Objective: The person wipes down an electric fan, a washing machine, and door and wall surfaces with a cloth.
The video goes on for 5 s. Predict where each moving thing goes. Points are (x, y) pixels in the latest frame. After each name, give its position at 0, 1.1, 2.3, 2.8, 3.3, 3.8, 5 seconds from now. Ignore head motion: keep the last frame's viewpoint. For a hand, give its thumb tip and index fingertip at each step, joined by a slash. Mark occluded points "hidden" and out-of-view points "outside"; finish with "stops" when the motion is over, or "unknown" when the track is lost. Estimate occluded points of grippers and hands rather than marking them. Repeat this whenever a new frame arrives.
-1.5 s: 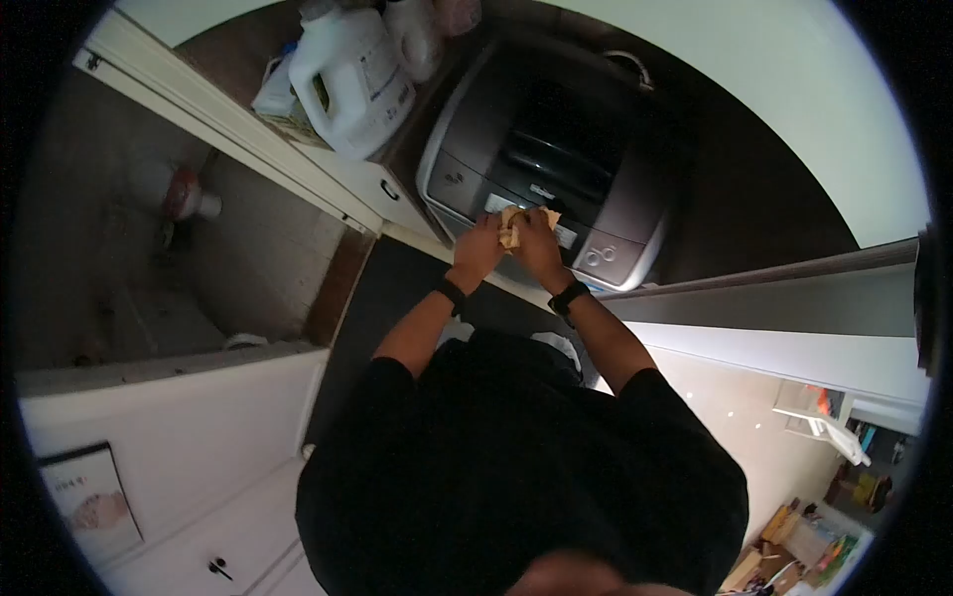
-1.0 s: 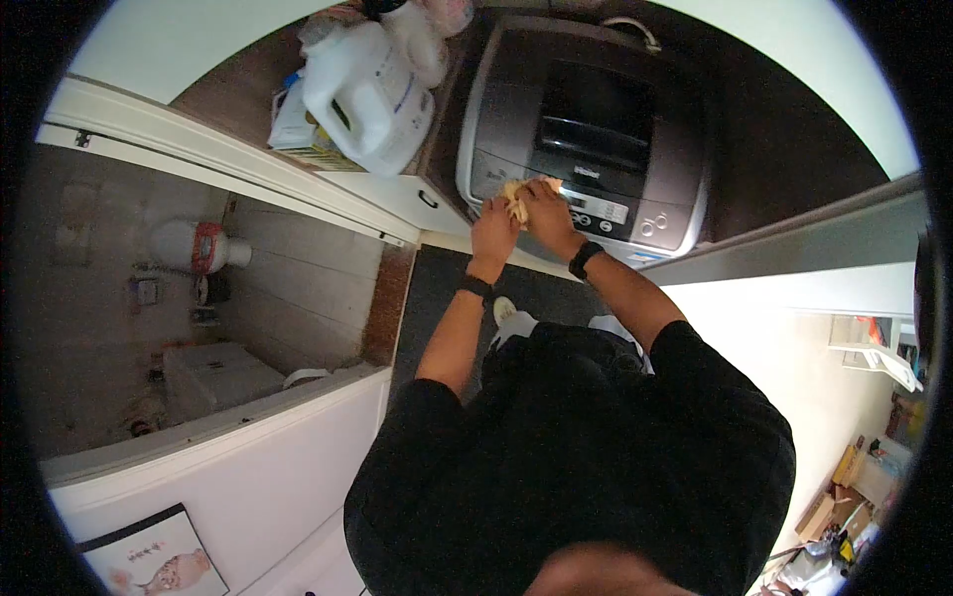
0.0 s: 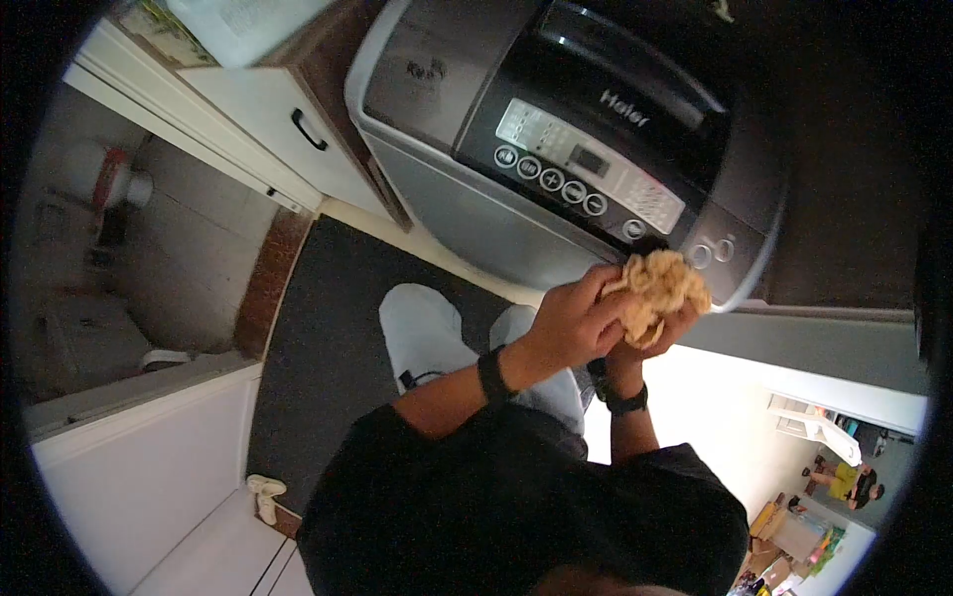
yellow fluffy cloth: (657, 294) (577, 287) (639, 311) (620, 321) (645, 320) (585, 308) (491, 255)
left hand: (620, 314)/(636, 287) (550, 302)/(562, 283) (603, 322)/(623, 309) (597, 339)/(611, 324) (619, 336)/(634, 321) (563, 319)/(571, 306) (482, 268)/(472, 250)
right hand: (615, 287)/(647, 288) (554, 302)/(577, 295) (612, 328)/(642, 323) (595, 329)/(625, 323) (617, 325)/(644, 320) (566, 325)/(585, 308) (491, 289)/(490, 263)

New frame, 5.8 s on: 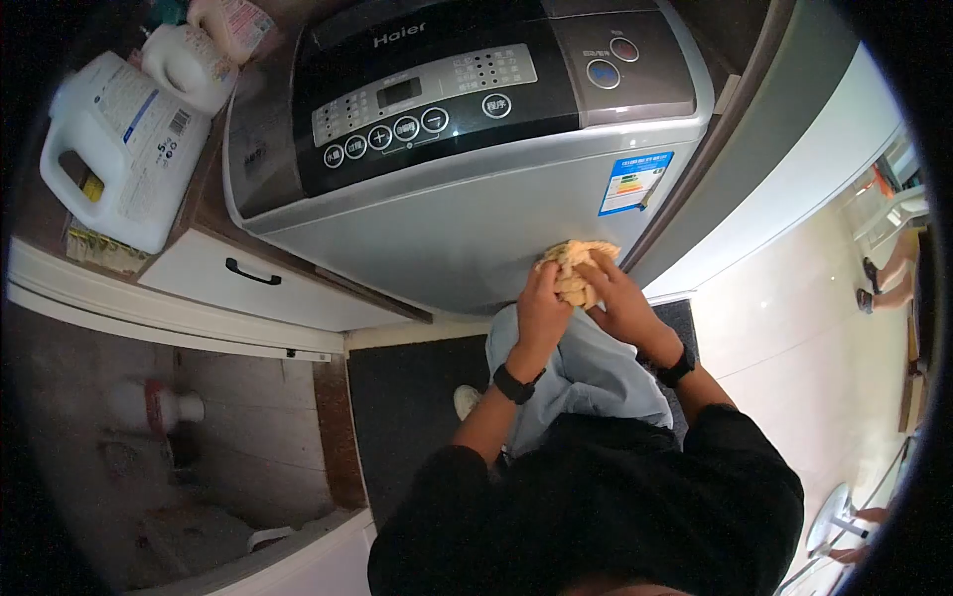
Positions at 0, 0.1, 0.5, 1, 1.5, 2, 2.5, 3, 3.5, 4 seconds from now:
yellow fluffy cloth: (575, 270) (587, 266) (498, 290) (505, 240) (462, 252) (388, 301) (452, 245) (563, 171) (403, 201) (637, 171)
left hand: (567, 288)/(558, 269) (578, 288)/(569, 264) (504, 303)/(486, 285) (514, 259)/(485, 235) (477, 272)/(445, 245) (398, 308)/(377, 292) (475, 262)/(434, 230) (581, 243)/(542, 169) (429, 265)/(388, 220) (649, 232)/(629, 180)
right hand: (590, 306)/(579, 266) (596, 305)/(588, 266) (518, 314)/(498, 285) (528, 287)/(513, 238) (494, 291)/(467, 238) (417, 331)/(390, 298) (480, 298)/(470, 241) (566, 236)/(582, 171) (438, 249)/(419, 204) (645, 203)/(651, 167)

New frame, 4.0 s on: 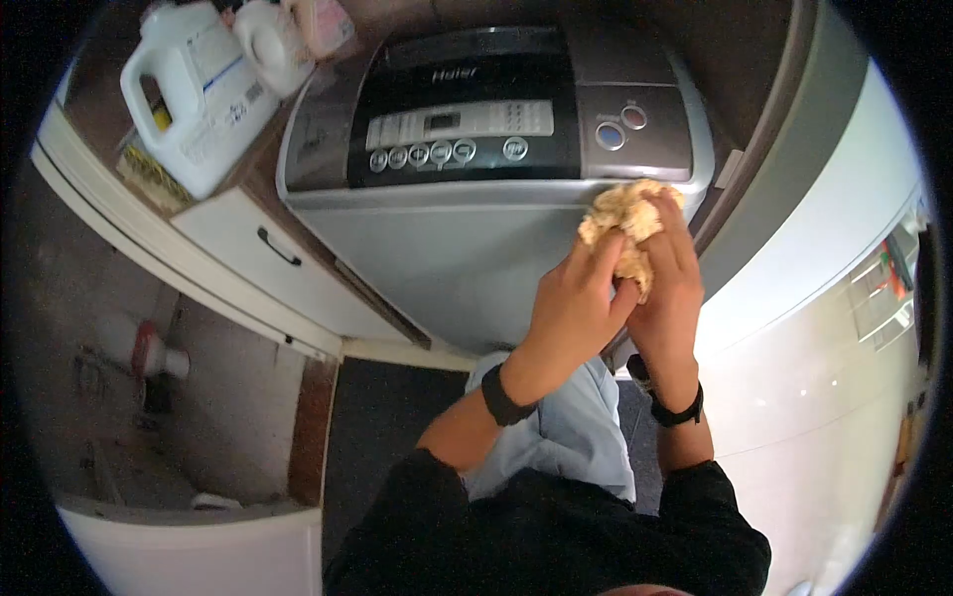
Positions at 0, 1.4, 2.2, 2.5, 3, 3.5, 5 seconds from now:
yellow fluffy cloth: (627, 223) (535, 316) (716, 292) (760, 272) (709, 287) (519, 279) (555, 236)
left hand: (631, 280)/(619, 230) (544, 348)/(527, 311) (704, 338)/(717, 289) (748, 320)/(758, 266) (704, 328)/(711, 283) (527, 320)/(505, 285) (564, 272)/(545, 232)
right hand: (629, 252)/(639, 221) (544, 348)/(545, 320) (702, 323)/(717, 291) (740, 295)/(765, 265) (687, 311)/(714, 278) (523, 319)/(527, 298) (553, 270)/(562, 231)

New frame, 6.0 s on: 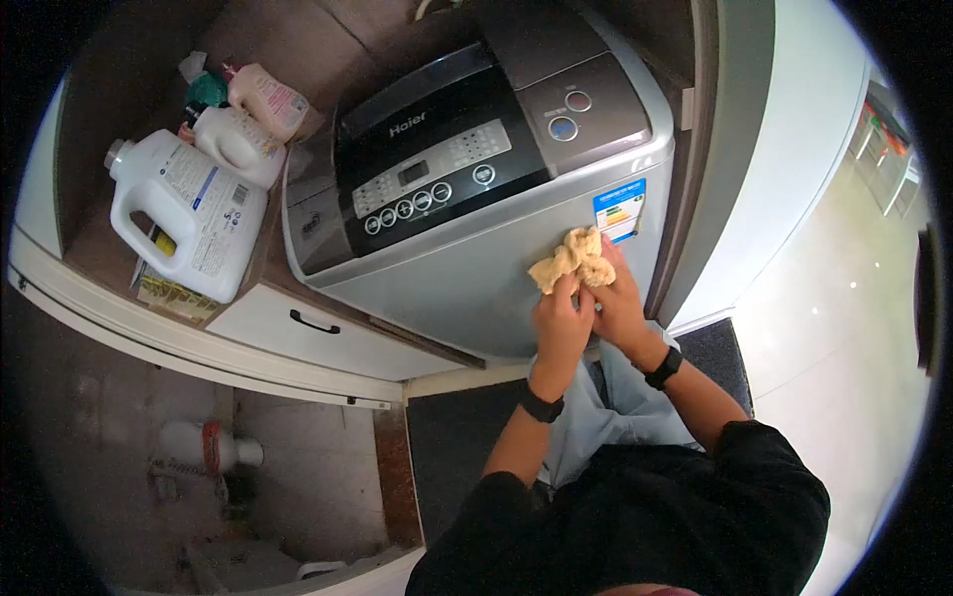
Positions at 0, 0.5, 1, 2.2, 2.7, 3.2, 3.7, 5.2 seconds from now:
yellow fluffy cloth: (576, 261) (574, 325) (566, 328) (310, 199) (265, 167) (276, 157) (280, 219) hidden
left hand: (584, 285)/(571, 265) (584, 346)/(575, 330) (570, 364)/(568, 332) (313, 227)/(309, 207) (274, 188)/(273, 175) (284, 166)/(283, 154) (297, 245)/(297, 243) unknown
right hand: (578, 292)/(575, 264) (589, 359)/(580, 336) (586, 364)/(572, 327) (317, 240)/(310, 208) (277, 190)/(267, 170) (279, 191)/(279, 163) (275, 244)/(262, 233) unknown

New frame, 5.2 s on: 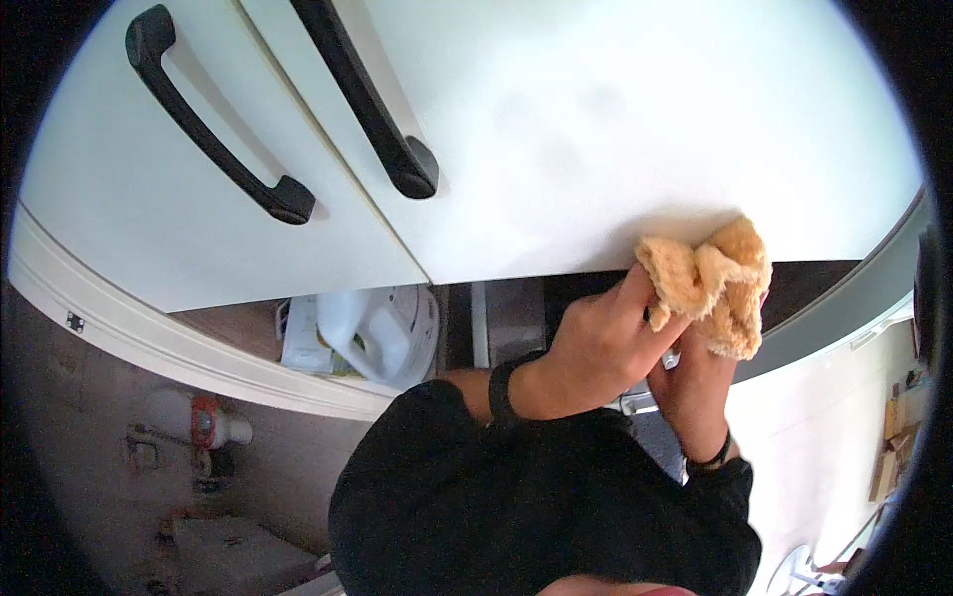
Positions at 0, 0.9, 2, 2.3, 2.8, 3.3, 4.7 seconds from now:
yellow fluffy cloth: (710, 283) (346, 307) (194, 307) (247, 295) (450, 364) (507, 353) (610, 353)
left hand: (666, 321)/(693, 280) (353, 330)/(326, 306) (216, 333)/(203, 314) (254, 332)/(226, 303) (445, 392)/(446, 371) (505, 371)/(503, 347) (608, 382)/(606, 366)
right hand: (644, 341)/(676, 274) (355, 348)/(334, 300) (222, 352)/(191, 321) (274, 334)/(246, 300) (460, 403)/(450, 378) (522, 385)/(514, 366) (614, 388)/(612, 366)

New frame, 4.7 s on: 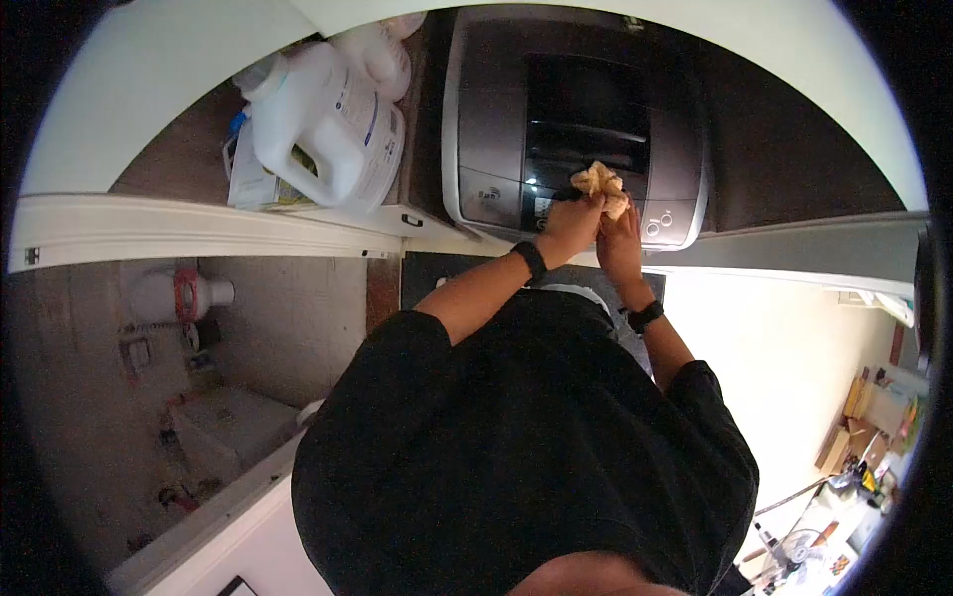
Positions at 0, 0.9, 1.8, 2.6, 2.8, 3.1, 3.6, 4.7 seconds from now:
yellow fluffy cloth: (600, 186) (451, 269) (336, 421) (236, 548) (225, 544) (256, 522) (238, 550) outside
left hand: (594, 218)/(594, 201) (464, 285)/(455, 279) (349, 429)/(336, 425) (248, 550)/(237, 561) (238, 544)/(232, 554) (268, 523)/(264, 530) (251, 552)/(249, 557) outside
right hand: (600, 228)/(601, 201) (475, 286)/(464, 278) (363, 430)/(333, 417) (245, 535)/(239, 549) (234, 536)/(231, 546) (264, 518)/(262, 523) (251, 548)/(248, 554) outside

